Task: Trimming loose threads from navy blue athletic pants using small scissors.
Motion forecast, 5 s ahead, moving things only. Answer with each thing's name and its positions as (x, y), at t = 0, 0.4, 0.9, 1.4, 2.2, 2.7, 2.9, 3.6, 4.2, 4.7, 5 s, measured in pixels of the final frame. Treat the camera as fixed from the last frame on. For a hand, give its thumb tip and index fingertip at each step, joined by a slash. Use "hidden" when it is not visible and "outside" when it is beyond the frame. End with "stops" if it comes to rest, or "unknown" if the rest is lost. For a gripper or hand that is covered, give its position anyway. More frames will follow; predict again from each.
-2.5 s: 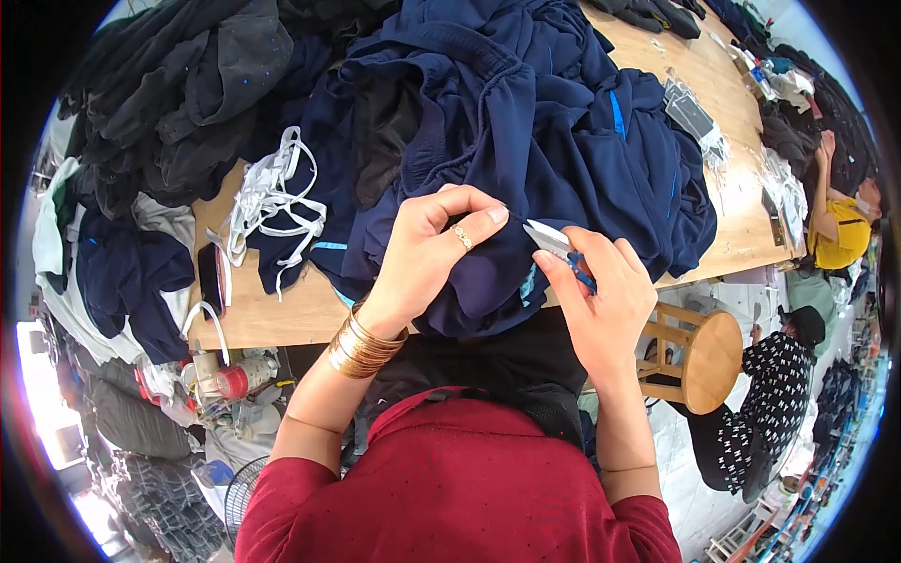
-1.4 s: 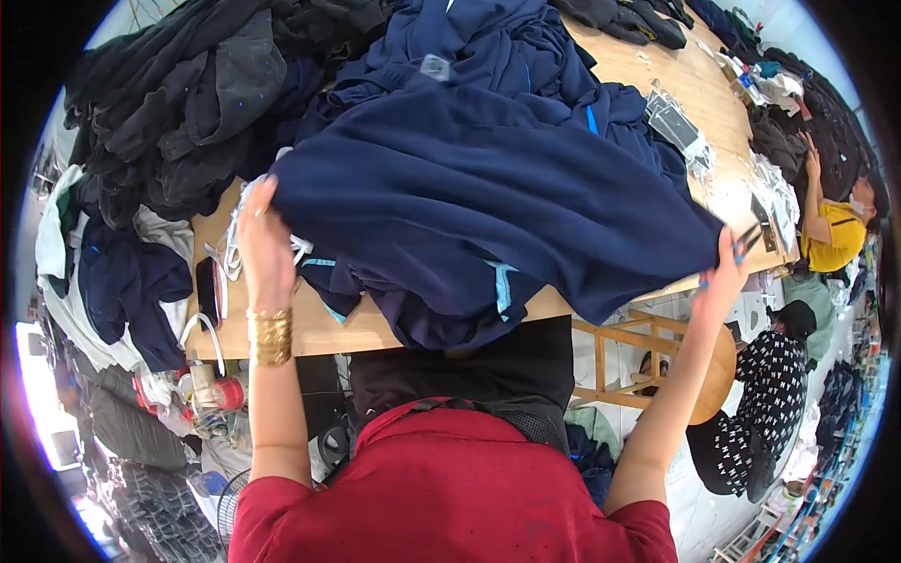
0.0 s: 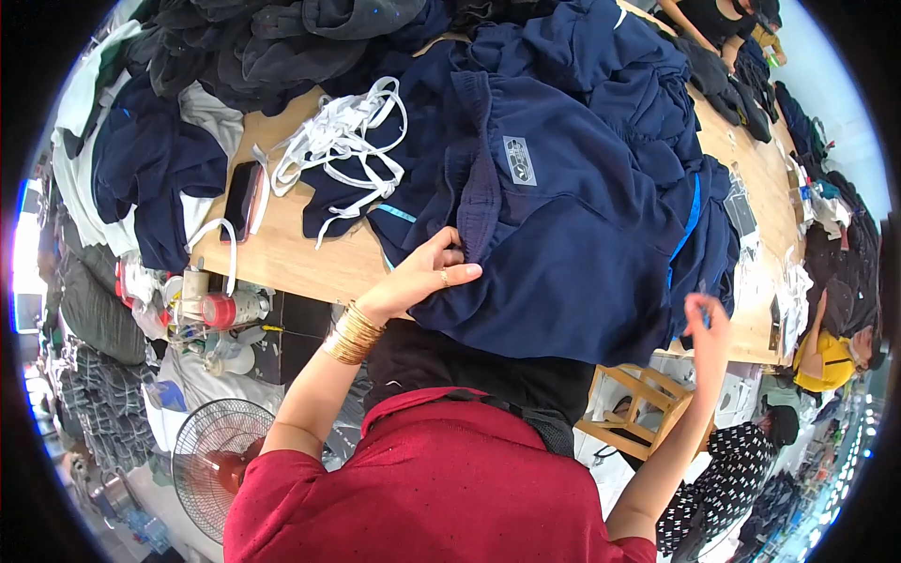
blue-handled thread snips: (704, 312) (712, 210) (711, 207) (709, 218) stops
navy athletic pants: (556, 232) (557, 232) (559, 233) (550, 229) (557, 245) (560, 245) (559, 245) (561, 240) (570, 247) (615, 365) (648, 396)
left hand: (480, 265)/(476, 250) (497, 282)/(468, 247) (501, 286)/(466, 233) (524, 324)/(504, 255) (542, 274)/(560, 273) (559, 300)/(567, 279) (562, 316)/(562, 296) (556, 325)/(551, 303) (529, 308)/(559, 290) (564, 254)/(615, 220) (667, 400)/(662, 367)
right hand: (696, 302)/(697, 295) (706, 215)/(720, 200) (710, 215)/(725, 204) (525, 260)/(540, 245) (564, 327)/(562, 308) (570, 331)/(568, 312) (572, 332)/(570, 315) (587, 296)/(597, 285) (544, 308)/(575, 257) (656, 445)/(666, 409) (699, 430)/(711, 417)

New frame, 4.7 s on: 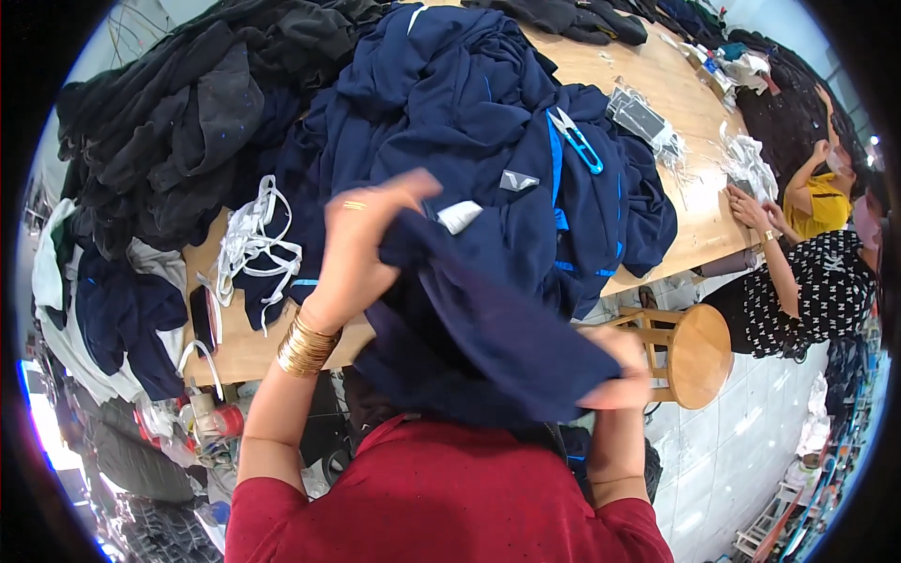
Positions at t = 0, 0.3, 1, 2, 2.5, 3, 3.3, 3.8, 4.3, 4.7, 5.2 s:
navy athletic pants: (486, 331) (562, 346) (596, 411) (708, 433) (726, 433) (574, 345) (617, 397) (604, 377) (637, 331) (664, 308) (626, 279)
left hand: (411, 255)/(426, 203) (579, 342)/(574, 311) (699, 395)/(685, 395) (586, 395)/(603, 359) (604, 437)/(597, 432) (558, 298)/(565, 294) (618, 488)/(650, 442) (551, 320)/(558, 315) (629, 349)/(648, 331) (591, 288)/(617, 255) (428, 115)/(471, 111)
right hand: (587, 395)/(572, 353) (673, 354)/(678, 335) (595, 371)/(599, 356) (648, 398)/(651, 392) (660, 402)/(664, 400) (680, 388)/(676, 383) (579, 384)/(582, 371) (643, 397)/(656, 374) (636, 347)/(657, 326) (742, 309)/(755, 264) (833, 303)/(833, 262)

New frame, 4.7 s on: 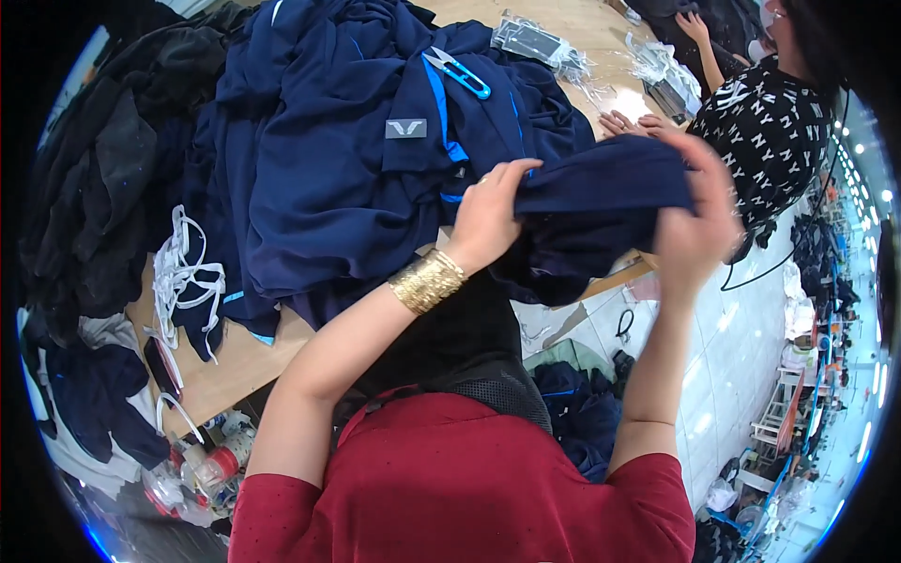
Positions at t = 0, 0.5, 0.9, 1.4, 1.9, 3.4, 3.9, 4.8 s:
blue-handled thread snips: (459, 73) hidden hidden hidden hidden (443, 188) (427, 211) (430, 226)
navy athletic pants: (591, 211) (529, 185) (446, 143) (397, 152) (371, 171) (366, 246) (376, 259) (378, 272)
left hand: (510, 214)/(527, 171) (272, 89)/(317, 70) (176, 127)/(208, 124) (153, 181)/(188, 160) (155, 205)/(181, 182) (358, 184)/(357, 195) (369, 192)/(386, 207) (370, 200)/(388, 215)
right hand: (681, 190)/(679, 136) (787, 169)/(774, 129) (773, 99)/(757, 73) (745, 72)/(730, 44) (704, 78)/(685, 59) (434, 210)/(444, 176) (413, 229)/(434, 197) (416, 242)/(437, 210)

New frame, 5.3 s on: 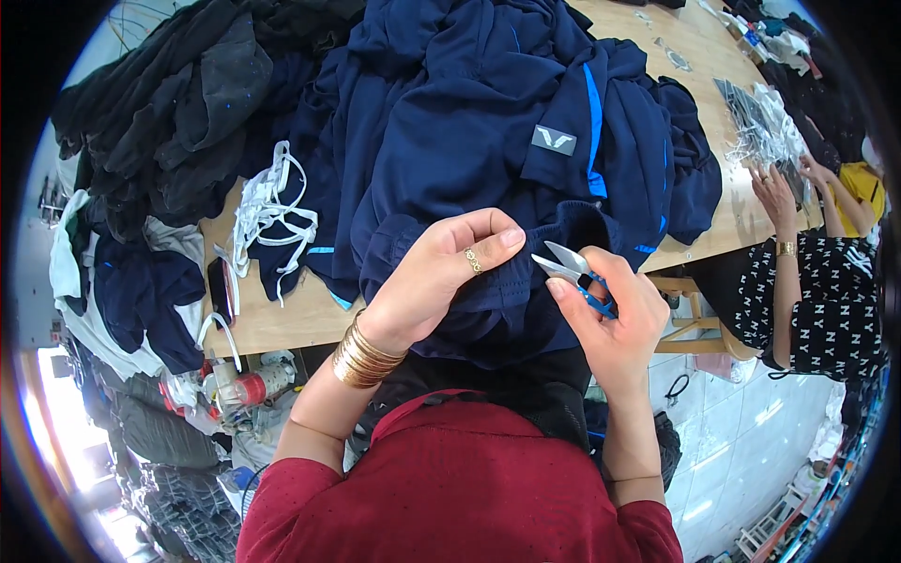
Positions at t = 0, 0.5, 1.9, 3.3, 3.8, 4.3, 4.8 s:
blue-handled thread snips: (576, 276) (577, 283) (591, 262) (582, 294) (577, 296) stops
navy athletic pants: (500, 303) (502, 311) (504, 313) (502, 325) stops
left hand: (516, 231)/(527, 248) (519, 238)/(530, 254) (534, 252)/(539, 262) (517, 277)/(522, 277) (517, 280)/(524, 279) stops
right hand: (551, 286)/(582, 261) (549, 293)/(577, 271) (549, 280)/(569, 236) (556, 306)/(595, 276) (554, 308)/(587, 279) (548, 314)/(575, 287) (559, 305)/(584, 284)

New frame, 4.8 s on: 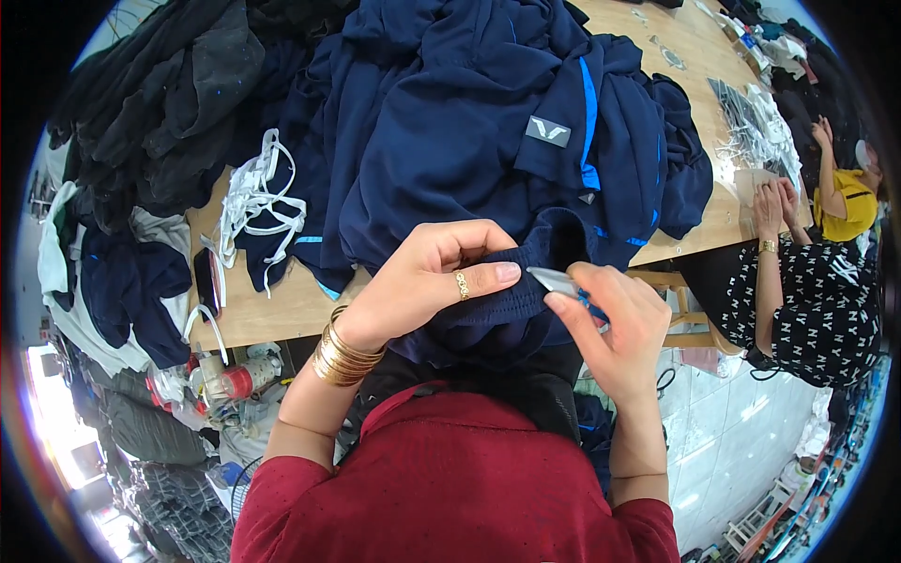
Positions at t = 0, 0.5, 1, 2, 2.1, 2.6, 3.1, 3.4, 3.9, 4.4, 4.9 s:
blue-handled thread snips: (567, 290) (606, 252) (689, 124) (599, 247) (588, 253) (496, 309) (642, 307) (685, 320) (690, 349) (671, 279) (555, 60)
navy athletic pants: (500, 315) (503, 327) (152, 286) (128, 290) stops
navy athletic pants: (681, 155) (681, 155) (681, 155) (681, 155) (681, 155) (681, 155) (681, 155) (681, 155) (684, 62) (429, 115) (417, 121)
left hand: (515, 271)/(518, 271) (514, 328)/(518, 264) (54, 286)/(46, 260) (132, 270)/(117, 264) (181, 253)/(165, 231) (487, 316)/(477, 214) (617, 277)/(637, 223) (671, 220)/(681, 194) outside (272, 117)/(293, 113) (310, 154)/(308, 130)
right hand: (551, 295)/(577, 274) (562, 279)/(579, 261) (655, 112)/(637, 122) (574, 251)/(566, 254) (545, 258)/(536, 254) (459, 328)/(463, 308) (605, 299)/(604, 290) (664, 304)/(651, 300) (677, 331)/(665, 324) (648, 262)/(644, 249) (529, 68)/(545, 76)

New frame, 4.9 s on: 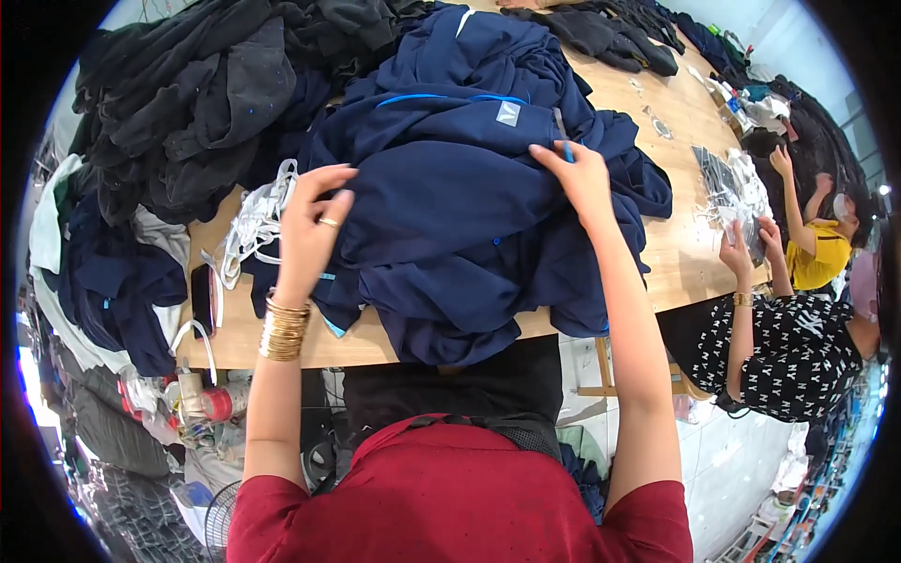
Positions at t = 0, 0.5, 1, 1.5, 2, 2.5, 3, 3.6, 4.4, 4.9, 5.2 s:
blue-handled thread snips: (565, 138) (585, 144) (528, 240) (585, 245) (596, 253) (530, 328) (568, 314) (513, 291) (562, 289) (542, 287) (539, 290)
navy athletic pants: (443, 183) (458, 195) (428, 216) (435, 221) (435, 219) (428, 236) (436, 236) (432, 241) (426, 223) stops
left hand: (342, 196)/(342, 173) (498, 157)/(501, 143) (356, 162)/(376, 147) (327, 178)/(341, 169) (336, 218)/(334, 209) (465, 282)/(476, 292) (457, 291)/(469, 282) (475, 299)/(489, 285) (454, 273)/(466, 256) (461, 280)/(479, 268) (462, 277)/(478, 269)
right hand: (542, 145)/(553, 151) (530, 181)/(533, 159) (494, 262)/(497, 239) (555, 240)/(549, 238) (546, 268)/(550, 261) (493, 317)/(497, 308) (518, 304)/(526, 301) (500, 287)/(513, 267) (530, 288)/(527, 297) (516, 302)/(546, 265) (518, 302)/(545, 271)

